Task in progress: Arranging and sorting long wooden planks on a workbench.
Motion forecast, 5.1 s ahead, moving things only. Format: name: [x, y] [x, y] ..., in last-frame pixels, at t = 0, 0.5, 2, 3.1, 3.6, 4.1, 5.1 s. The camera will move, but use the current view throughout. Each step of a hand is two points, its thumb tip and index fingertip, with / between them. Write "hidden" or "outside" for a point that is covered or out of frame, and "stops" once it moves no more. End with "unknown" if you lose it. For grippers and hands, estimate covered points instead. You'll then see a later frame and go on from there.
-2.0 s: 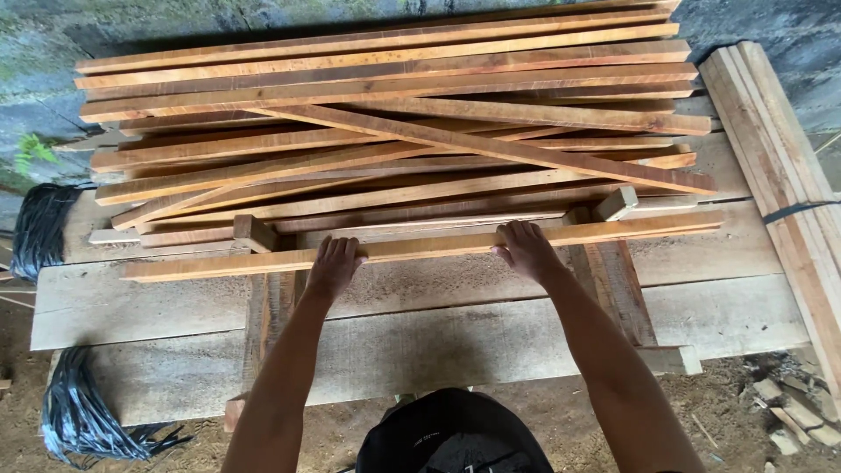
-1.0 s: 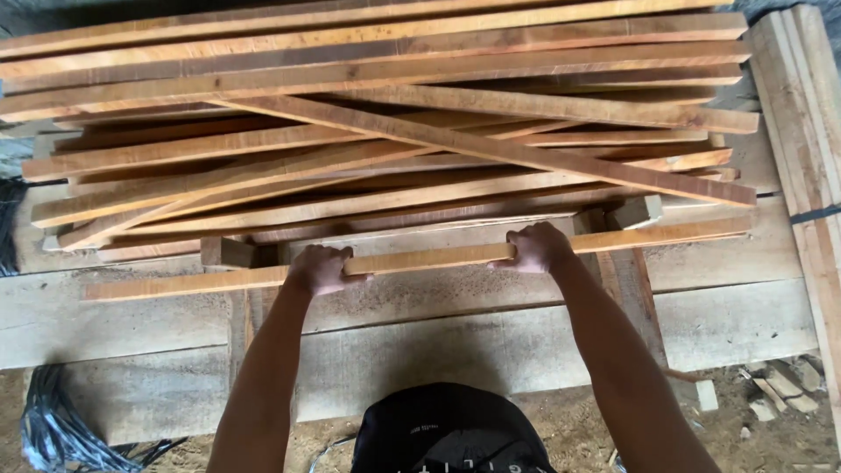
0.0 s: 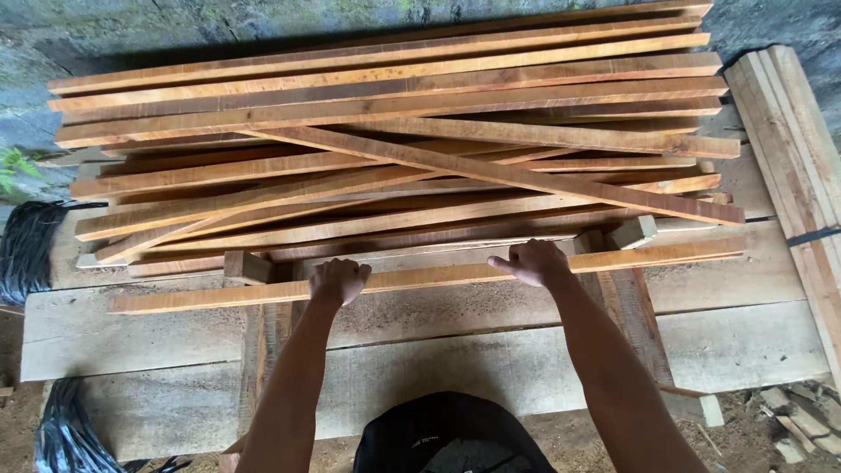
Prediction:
long knotted wooden plank: [392, 108] [392, 108] [392, 108] [392, 108] [392, 108] [399, 121] [412, 116]
left hand: [365, 265]/[350, 292] [367, 269]/[357, 285] [373, 267]/[361, 278] [368, 256]/[363, 255] [319, 202]/[318, 195] [274, 146]/[288, 129] [257, 143]/[268, 117]
right hand: [490, 263]/[520, 276] [493, 253]/[515, 271] [501, 257]/[517, 269] [499, 247]/[502, 241] [517, 165]/[523, 156] [543, 122]/[547, 97] [540, 116]/[542, 106]

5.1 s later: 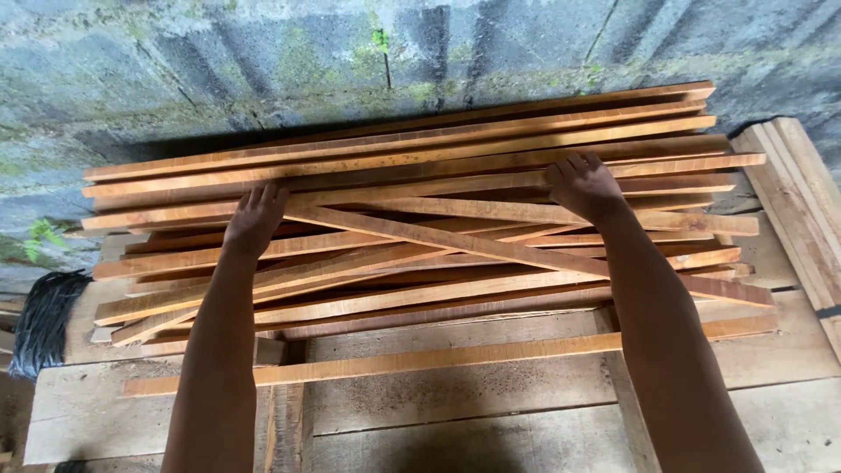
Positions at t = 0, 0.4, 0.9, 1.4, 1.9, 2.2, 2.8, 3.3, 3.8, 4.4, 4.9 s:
long knotted wooden plank: [423, 189] [428, 212] [423, 264] [453, 341] [441, 370] [445, 382] [445, 378] [445, 368] [445, 364] [443, 356] [442, 363]
left hand: [270, 213]/[282, 189] [261, 228]/[263, 218] [231, 273]/[235, 255] [271, 348]/[293, 326] [306, 391]/[287, 362] [317, 409]/[291, 366] [327, 402]/[303, 366] [337, 382]/[318, 357] [338, 380]/[325, 358] [412, 370]/[392, 344] [405, 378]/[387, 350]
right hand: [552, 185]/[554, 176] [574, 210]/[578, 196] [607, 260]/[611, 238] [624, 314]/[621, 301] [594, 360]/[599, 328] [590, 381]/[603, 340] [576, 377]/[594, 344] [560, 362]/[574, 333] [558, 365]/[571, 337] [476, 367]/[495, 345] [487, 378]/[499, 352]

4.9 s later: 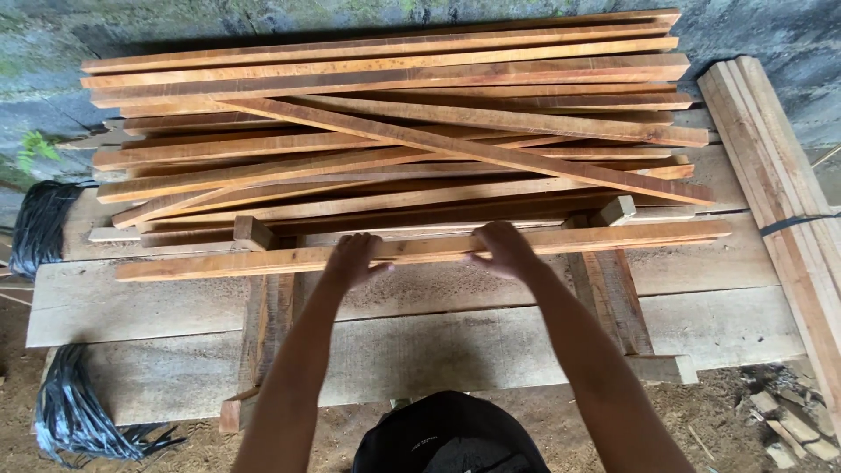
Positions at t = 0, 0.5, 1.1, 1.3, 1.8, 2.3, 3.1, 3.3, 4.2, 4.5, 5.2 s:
long knotted wooden plank: [424, 247] [426, 257] [429, 275] [428, 279] [431, 280] [430, 268] [424, 262] [426, 271] [427, 269] [423, 263] [431, 268]
left hand: [391, 265]/[376, 243] [355, 268]/[337, 249] [357, 291]/[343, 268] [355, 293]/[347, 270] [355, 282]/[353, 278] [353, 287]/[351, 262] [334, 283]/[345, 258] [334, 282]/[345, 268] [340, 279]/[351, 263] [348, 284]/[347, 261] [332, 277]/[343, 261]
right hand: [464, 261]/[476, 244] [515, 261]/[521, 242] [508, 278]/[522, 256] [511, 283]/[520, 260] [511, 282]/[518, 275] [514, 276]/[519, 251] [524, 257]/[522, 242] [524, 268]/[522, 255] [517, 269]/[521, 257] [515, 270]/[520, 238] [523, 268]/[526, 255]

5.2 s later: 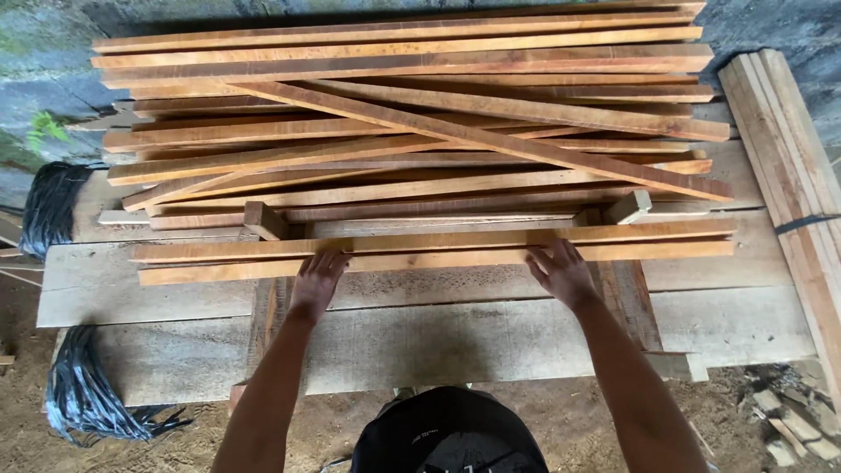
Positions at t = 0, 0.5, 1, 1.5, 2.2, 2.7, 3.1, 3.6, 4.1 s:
left hand: [335, 268]/[347, 253] [324, 274]/[351, 248] [386, 252]/[369, 230] [384, 252]/[373, 233] [382, 253]/[371, 235] [380, 250]/[369, 239] stops
right hand: [528, 261]/[532, 248] [520, 260]/[524, 234] [489, 267]/[496, 224] [477, 255]/[496, 225] [474, 241]/[496, 238] stops

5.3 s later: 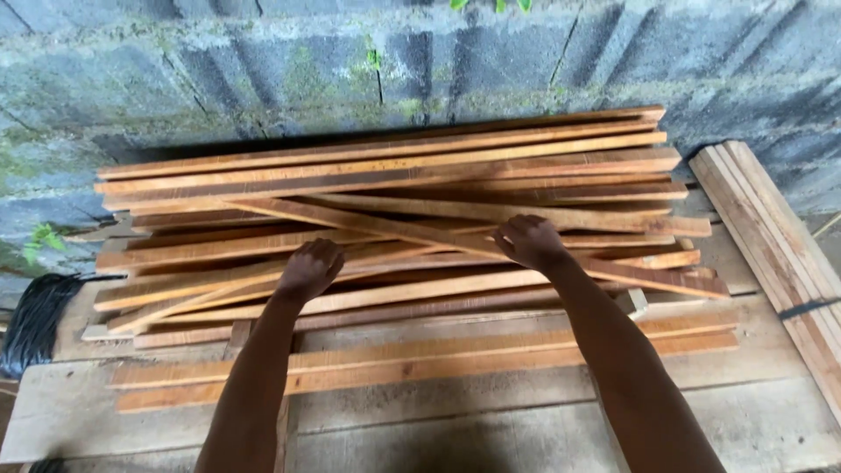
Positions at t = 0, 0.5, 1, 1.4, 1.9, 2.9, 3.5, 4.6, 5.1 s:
long orange wooden plank: [381, 152] [381, 152] [379, 150] [381, 155] [401, 181] [398, 278] [418, 336] [423, 365] [427, 359]
left hand: [344, 258]/[341, 248] [311, 174]/[303, 159] [317, 162]/[300, 143] [317, 172]/[297, 154] [314, 202]/[294, 178] [310, 292]/[282, 271] [325, 344]/[302, 329] [343, 380]/[327, 358] [347, 374]/[323, 344]
right hand: [492, 235]/[505, 238] [495, 159]/[501, 142] [482, 151]/[495, 128] [485, 157]/[503, 135] [500, 179]/[519, 150] [537, 270]/[557, 242] [541, 332]/[563, 310] [533, 363]/[545, 336] [533, 355]/[553, 325]

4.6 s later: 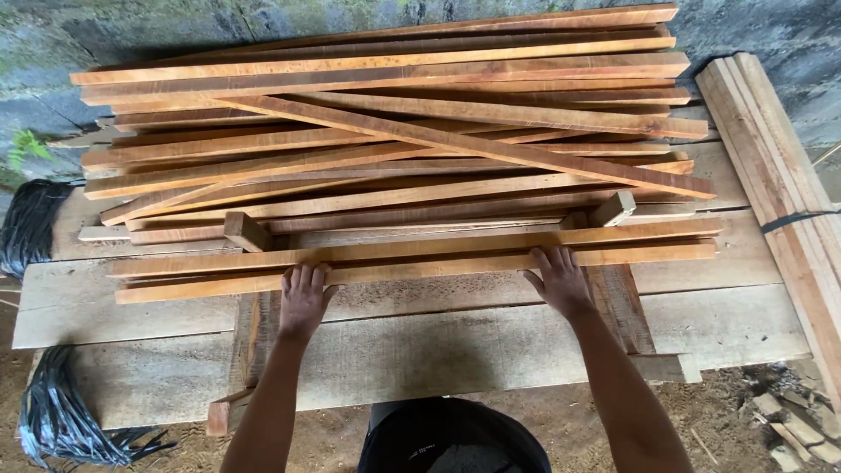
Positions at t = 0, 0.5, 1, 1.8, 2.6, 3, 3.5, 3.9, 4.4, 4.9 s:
long orange wooden plank: [417, 269] [420, 261] [419, 261] [421, 260] [424, 288] [422, 298] [422, 298] [422, 298] [428, 296] [421, 271]
left hand: [339, 287]/[324, 267] [343, 281]/[319, 253] [369, 284]/[345, 240] [354, 277]/[354, 239] [365, 301]/[356, 279] [360, 287]/[354, 272] [358, 284]/[352, 263] [355, 277]/[346, 264] [352, 308]/[338, 288] [343, 288]/[329, 264]
right hand: [523, 274]/[535, 249] [523, 266]/[544, 237] [522, 267]/[527, 224] [513, 283]/[514, 227] [511, 283]/[515, 265] [509, 274]/[513, 262] [500, 273]/[511, 256] [498, 264]/[512, 248] [503, 303]/[515, 276] [506, 275]/[516, 250]

